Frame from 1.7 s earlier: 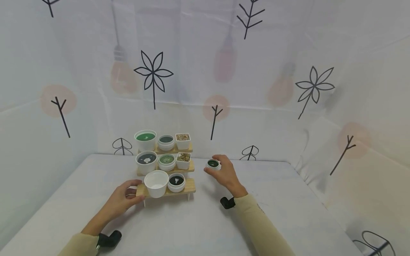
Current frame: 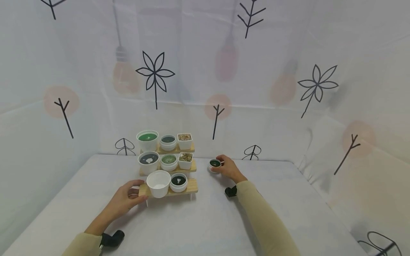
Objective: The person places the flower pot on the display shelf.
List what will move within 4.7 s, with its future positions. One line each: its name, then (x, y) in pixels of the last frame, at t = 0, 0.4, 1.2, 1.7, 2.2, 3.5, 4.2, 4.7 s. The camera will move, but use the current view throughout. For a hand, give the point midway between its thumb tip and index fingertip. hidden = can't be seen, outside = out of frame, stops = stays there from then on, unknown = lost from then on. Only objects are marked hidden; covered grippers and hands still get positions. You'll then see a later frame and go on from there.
small round white pot with dark green filling: (215, 165) (214, 165) (211, 170) (204, 176) (197, 179) stops
right hand: (219, 164) (218, 164) (215, 170) (208, 176) (201, 179) (198, 179) (200, 179) (202, 178)

